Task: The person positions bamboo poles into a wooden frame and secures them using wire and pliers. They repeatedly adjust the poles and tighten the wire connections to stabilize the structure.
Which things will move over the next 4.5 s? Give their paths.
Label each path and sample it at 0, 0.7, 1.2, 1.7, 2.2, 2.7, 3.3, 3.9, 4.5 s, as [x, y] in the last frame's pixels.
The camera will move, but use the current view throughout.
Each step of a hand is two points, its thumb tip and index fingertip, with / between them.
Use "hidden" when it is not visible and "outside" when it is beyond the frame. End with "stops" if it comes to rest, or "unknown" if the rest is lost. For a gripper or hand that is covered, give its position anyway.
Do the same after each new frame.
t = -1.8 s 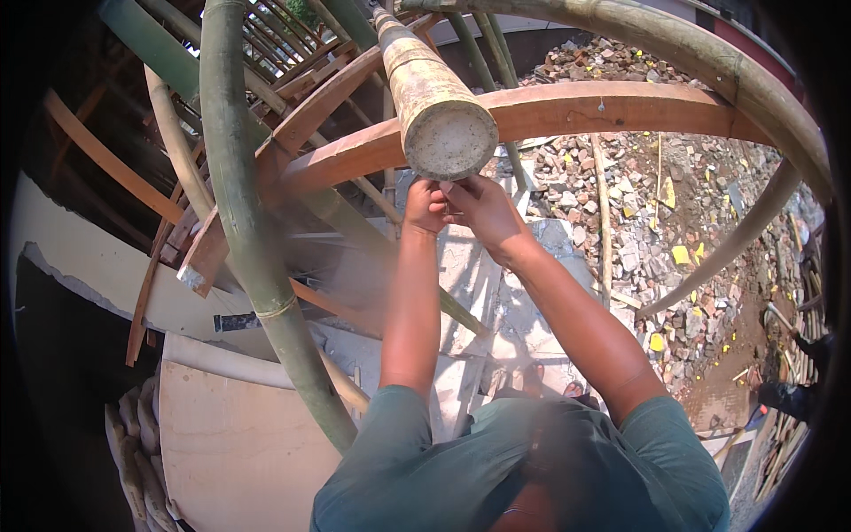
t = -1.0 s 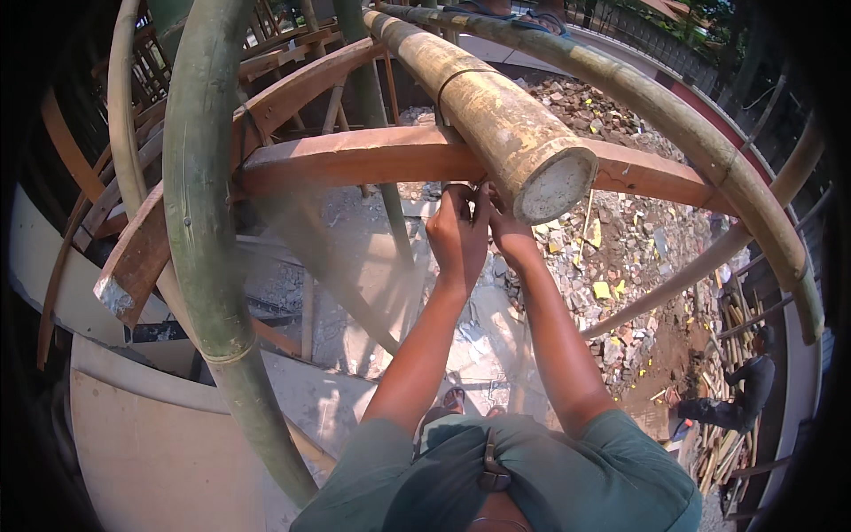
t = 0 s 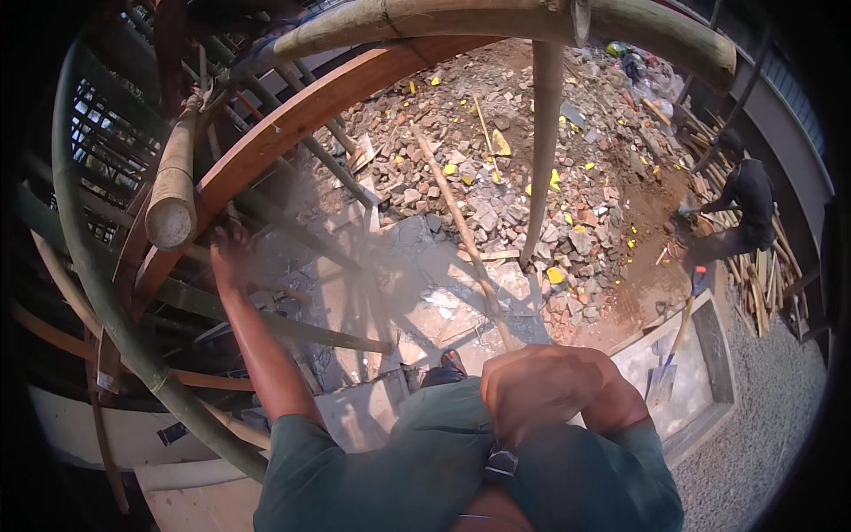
black pincer pliers: hidden [520, 280] [428, 284] [299, 196] [299, 195] [296, 196] [285, 204] [282, 209] [286, 225]
dark tie wire loop: [242, 199] [256, 186] [262, 185] [266, 181] [262, 182] [258, 183] [256, 179] [253, 186] [253, 187]
left hand: [217, 225]/[232, 227] [264, 195]/[270, 196] [270, 194]/[279, 204] [270, 202]/[280, 202] [271, 204]/[276, 202] [268, 204]/[264, 206] [268, 206]/[265, 206] [264, 211]/[262, 214] [266, 193]/[274, 203]
right hand: [515, 445]/[513, 425] [525, 221]/[514, 227] [430, 314]/[415, 281] [335, 227]/[301, 197] [332, 230]/[304, 194] [327, 226]/[300, 195] [316, 235]/[287, 200] [309, 232]/[285, 204] [302, 262]/[313, 232]

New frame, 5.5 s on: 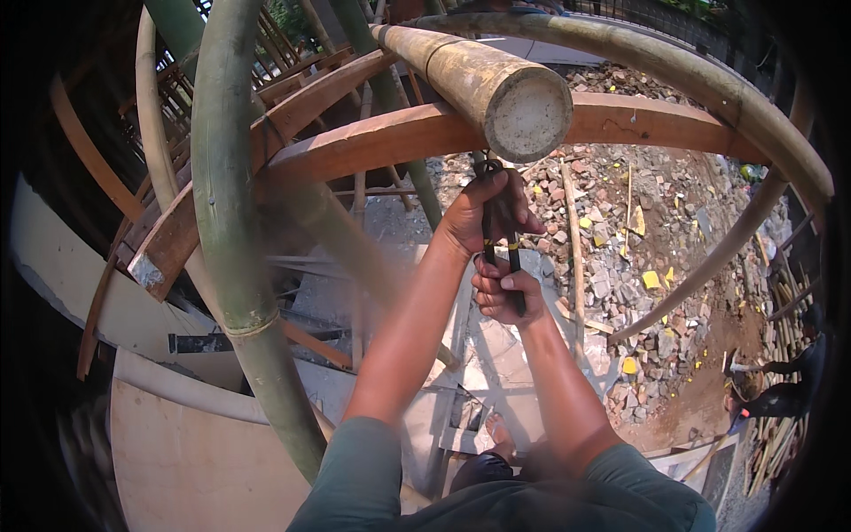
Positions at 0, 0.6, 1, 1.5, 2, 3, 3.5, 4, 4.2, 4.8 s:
black pincer pliers: [500, 231] [516, 216] [506, 219] [511, 206] [498, 229] [479, 231] [512, 229] [535, 184] [489, 231] [499, 196]
dark tie wire loop: [488, 156] [497, 155] [500, 150] [507, 143] [490, 152] [497, 148] [500, 146] hidden hidden hidden
left hand: [495, 166]/[518, 190] [524, 166]/[524, 192] [523, 163]/[508, 196] [524, 161]/[517, 187] [515, 182]/[511, 198] [476, 144]/[481, 173] [515, 162]/[514, 192] [534, 148]/[525, 143] [506, 169]/[503, 176] [493, 150]/[472, 155]
right hand: [505, 281]/[496, 273] [511, 251]/[525, 233] [524, 268]/[506, 272] [502, 244]/[522, 232] [492, 287]/[494, 271] [463, 264]/[466, 273] [513, 264]/[500, 263] [532, 209]/[529, 200] [490, 240]/[483, 256] [484, 229]/[482, 223]

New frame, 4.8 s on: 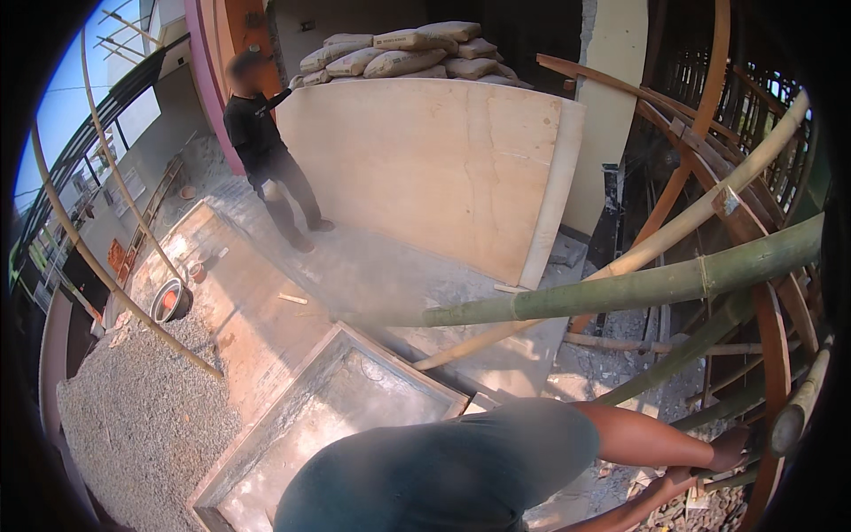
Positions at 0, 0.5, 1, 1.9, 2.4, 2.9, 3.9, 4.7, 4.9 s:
black pincer pliers: [711, 464] [694, 447] [705, 421] [695, 473] [712, 464] [673, 472] outside outside outside
dark tie wire loop: hidden [743, 411] [744, 431] [743, 467] [751, 458] [750, 464] hidden hidden hidden
left hand: [745, 455]/[744, 439] [742, 432]/[730, 433] [755, 416]/[739, 418] [732, 478]/[718, 472] [748, 462]/[732, 469] [705, 465]/[690, 468] [543, 526]/[527, 524] [571, 483]/[566, 475] [543, 486]/[539, 484]
right hand: [694, 452]/[693, 453] [674, 446]/[689, 444] [695, 429]/[690, 410] [673, 445]/[686, 485] [680, 484]/[681, 461] [646, 477]/[645, 483] outside outside outside

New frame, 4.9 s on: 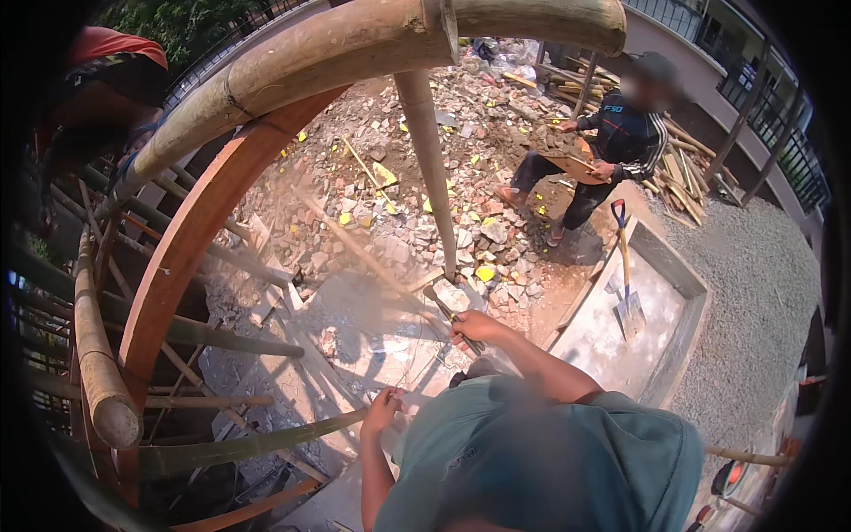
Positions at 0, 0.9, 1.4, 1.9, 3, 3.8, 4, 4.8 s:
black pincer pliers: [453, 319] [469, 334] [479, 357] [537, 351] [539, 479] outside outside outside
left hand: [398, 391]/[401, 393] [438, 315]/[435, 328] [449, 334]/[451, 346] [475, 290]/[479, 299] [534, 455]/[527, 447] [616, 527]/[614, 516] outside outside
right hand: [453, 327]/[456, 335] [465, 359]/[460, 357] [474, 380]/[469, 365] [523, 378]/[525, 356] [524, 466]/[524, 467] outside outside outside

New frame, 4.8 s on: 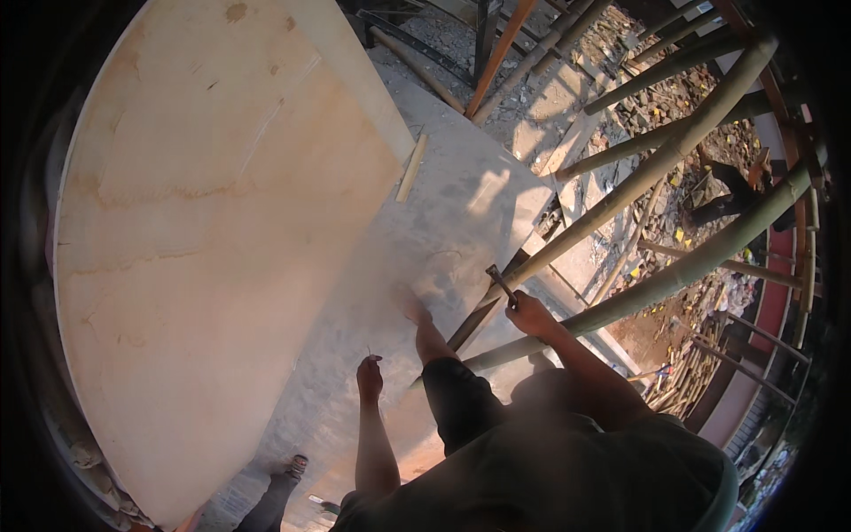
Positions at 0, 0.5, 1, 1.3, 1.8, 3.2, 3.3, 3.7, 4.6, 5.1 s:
black pincer pliers: [505, 289] [482, 354] [428, 380] [401, 360] [408, 328] [520, 527] [517, 526] outside [510, 527] [457, 482]
thin length of wire: hidden [396, 305] [396, 305] [396, 305] [396, 305] [477, 436] [474, 434] [469, 451] [509, 409] [528, 386]
left hand: [376, 357]/[384, 364] [341, 354]/[344, 360] [313, 340]/[304, 344] [297, 344]/[289, 350] [272, 331]/[262, 344] [522, 508]/[475, 502] [517, 511]/[472, 500] outside/[459, 522] [502, 506]/[500, 494] [557, 479]/[539, 474]
right hand: [506, 309]/[511, 305] [477, 362]/[482, 355] [419, 377]/[419, 382] [400, 352]/[396, 358] [410, 321]/[408, 327] [521, 517]/[519, 506] [523, 519]/[520, 505] outside/[508, 529] [513, 513]/[510, 511] [471, 478]/[472, 472]

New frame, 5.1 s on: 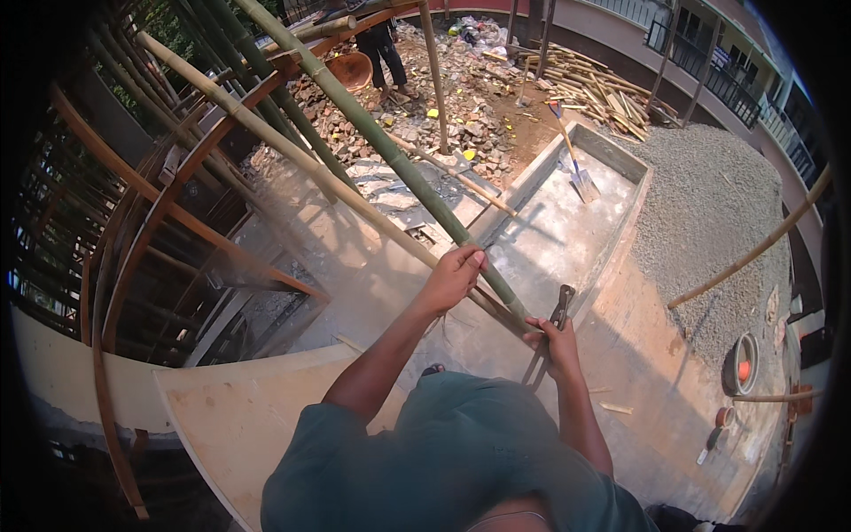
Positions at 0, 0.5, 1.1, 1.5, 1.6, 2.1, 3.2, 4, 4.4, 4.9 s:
black pincer pliers: [553, 330] [563, 340] [554, 338] [551, 340] [551, 344] [542, 361] [537, 365] [532, 370] [526, 355] [503, 292]
thin length of wire: [459, 277] [458, 294] [498, 304] [494, 302] [496, 308] [494, 327] [497, 341] [492, 348] hidden hidden
left hand: [483, 254]/[484, 269] [491, 261]/[491, 280] [500, 299]/[493, 318] [493, 305]/[486, 321] [490, 311]/[483, 322] [484, 329]/[478, 333] [488, 338]/[483, 347] [486, 341]/[492, 343] [493, 336]/[493, 337] [483, 284]/[478, 286]
right hand: [544, 318]/[545, 316] [558, 344]/[555, 316] [561, 363]/[531, 338] [559, 362]/[536, 346] [558, 367]/[535, 352] [554, 388]/[529, 375] [549, 387]/[526, 380] [544, 388]/[514, 373] [528, 370]/[519, 362] [513, 310]/[504, 306]

